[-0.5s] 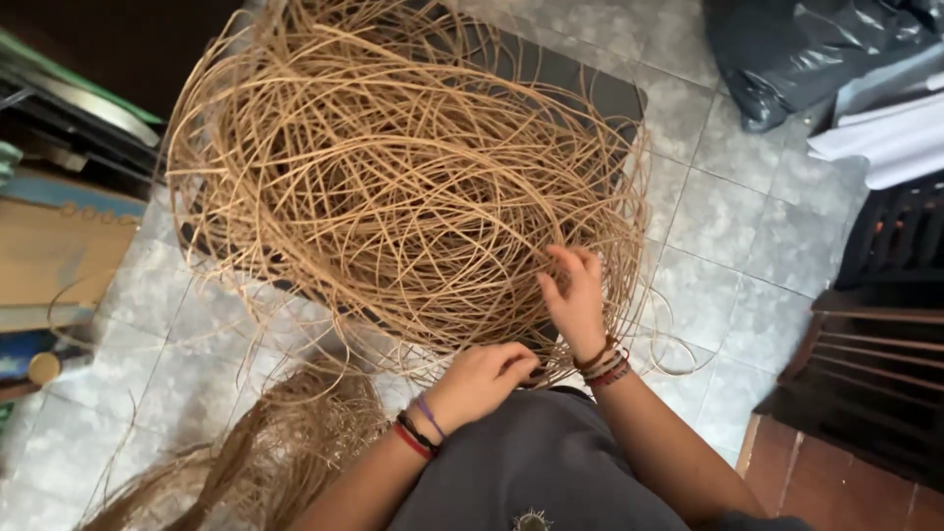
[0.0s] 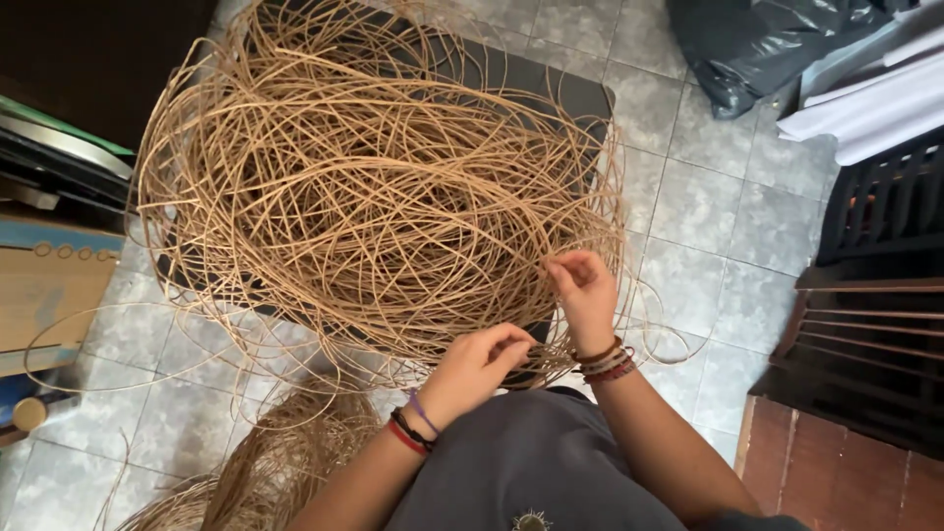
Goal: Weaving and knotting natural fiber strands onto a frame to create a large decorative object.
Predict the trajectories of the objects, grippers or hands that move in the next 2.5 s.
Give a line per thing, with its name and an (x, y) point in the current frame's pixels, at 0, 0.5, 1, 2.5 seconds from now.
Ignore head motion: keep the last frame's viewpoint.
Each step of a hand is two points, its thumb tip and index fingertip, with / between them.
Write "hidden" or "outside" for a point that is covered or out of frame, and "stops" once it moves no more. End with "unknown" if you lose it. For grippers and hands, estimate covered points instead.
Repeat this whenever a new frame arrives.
small bunch of tan fiber strands: (454, 180) (451, 249) (467, 237) (408, 232)
left hand: (526, 347)/(534, 345) (569, 322)/(598, 303) (550, 230)/(602, 254) (433, 216)/(479, 205)
right hand: (551, 264)/(558, 255) (625, 299)/(613, 283) (637, 328)/(647, 293) (580, 304)/(590, 324)

